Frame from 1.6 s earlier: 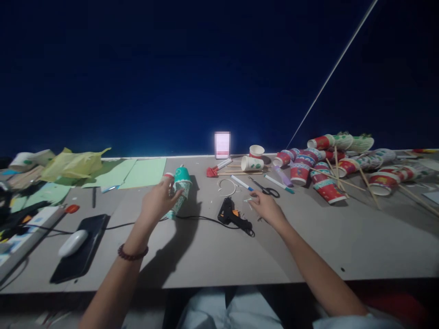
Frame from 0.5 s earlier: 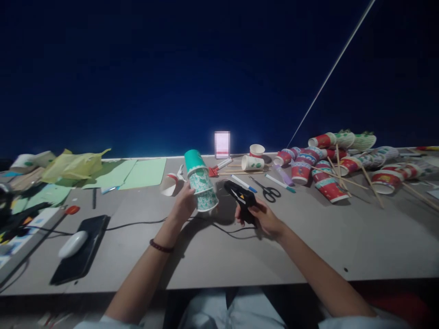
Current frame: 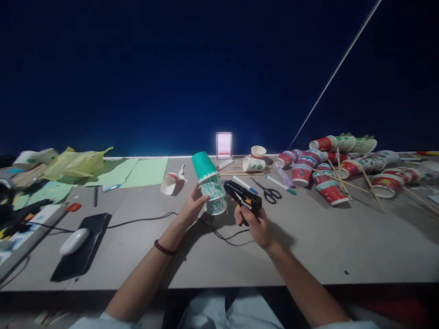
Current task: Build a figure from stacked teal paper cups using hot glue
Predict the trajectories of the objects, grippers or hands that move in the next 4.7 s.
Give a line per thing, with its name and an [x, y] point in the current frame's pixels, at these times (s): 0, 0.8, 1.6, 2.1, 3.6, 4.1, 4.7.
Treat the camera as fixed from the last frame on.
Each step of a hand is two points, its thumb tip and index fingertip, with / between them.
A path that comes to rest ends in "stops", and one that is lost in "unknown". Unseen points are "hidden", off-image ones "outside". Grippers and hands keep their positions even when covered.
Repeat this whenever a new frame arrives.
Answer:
stack of teal paper cups: [209, 184] [213, 185] [207, 187] [208, 196] stops
black hot glue gun: [244, 198] [238, 207] [229, 211] [225, 211] [221, 210] [226, 208] [248, 196]
left hand: [211, 195]/[210, 178] [215, 201]/[213, 182] [203, 187]/[202, 181] [206, 192]/[201, 187] [208, 194]/[209, 197] [184, 186]/[181, 189] [206, 195]/[202, 186]
right hand: [241, 206]/[236, 210] [235, 215]/[233, 210] [232, 218]/[232, 206] [237, 215]/[231, 205] [230, 221]/[228, 206] [238, 215]/[231, 204] [243, 202]/[239, 205]

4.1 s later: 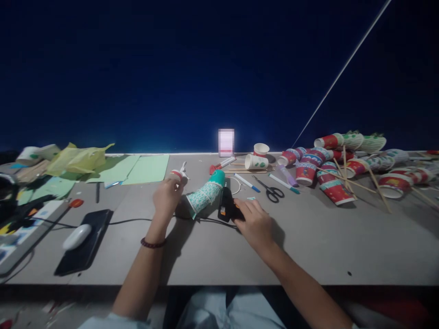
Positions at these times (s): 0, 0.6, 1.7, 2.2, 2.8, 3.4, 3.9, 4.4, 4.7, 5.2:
stack of teal paper cups: [206, 195] [209, 193] [213, 184] [216, 187] stops
black hot glue gun: [227, 206] [250, 194] [242, 206] [239, 208] stops
left hand: [184, 183]/[182, 186] [207, 193]/[203, 183] [213, 198]/[213, 181] [215, 199]/[217, 185] [217, 201]/[217, 185] stops
right hand: [239, 213]/[233, 202] [245, 200]/[241, 203] [235, 212]/[233, 212] [235, 214]/[234, 213] [235, 214]/[233, 213] [235, 214]/[234, 216] stops

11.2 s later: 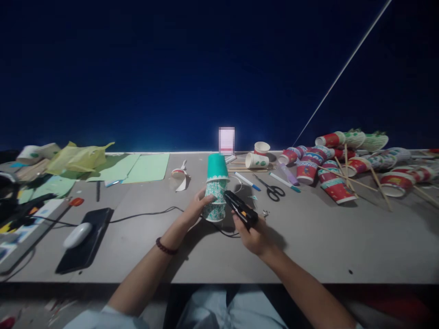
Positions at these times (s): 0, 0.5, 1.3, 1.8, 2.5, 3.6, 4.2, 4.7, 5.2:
stack of teal paper cups: [216, 187] [217, 187] [217, 187] [217, 187] [217, 187] [215, 186] [212, 184] [196, 176] [198, 178]
black hot glue gun: [241, 209] [241, 209] [242, 209] [241, 210] [240, 210] [239, 211] [240, 208] [243, 200] [234, 203]
left hand: [214, 196]/[218, 188] [214, 196]/[219, 187] [215, 197]/[219, 187] [215, 197]/[219, 187] [215, 197]/[219, 187] [214, 195]/[218, 186] [214, 195]/[212, 180] [193, 183]/[199, 176] [195, 184]/[199, 173]
right hand: [236, 216]/[232, 215] [236, 215]/[235, 221] [237, 215]/[237, 224] [237, 215]/[237, 222] [236, 216]/[236, 225] [235, 217]/[234, 223] [234, 215]/[237, 228] [240, 203]/[239, 207] unknown

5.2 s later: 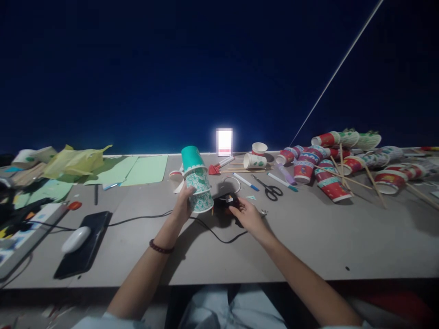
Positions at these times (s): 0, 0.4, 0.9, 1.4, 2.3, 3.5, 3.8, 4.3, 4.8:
stack of teal paper cups: [197, 179] [198, 180] [201, 182] stops
small teal paper piece: [251, 197] [251, 197] [251, 197] [250, 196] [215, 182] stops
left hand: [194, 186]/[198, 175] [194, 186]/[198, 175] [199, 188]/[203, 178] [202, 189]/[204, 179] [201, 190]/[203, 177] [206, 193]/[199, 173] stops

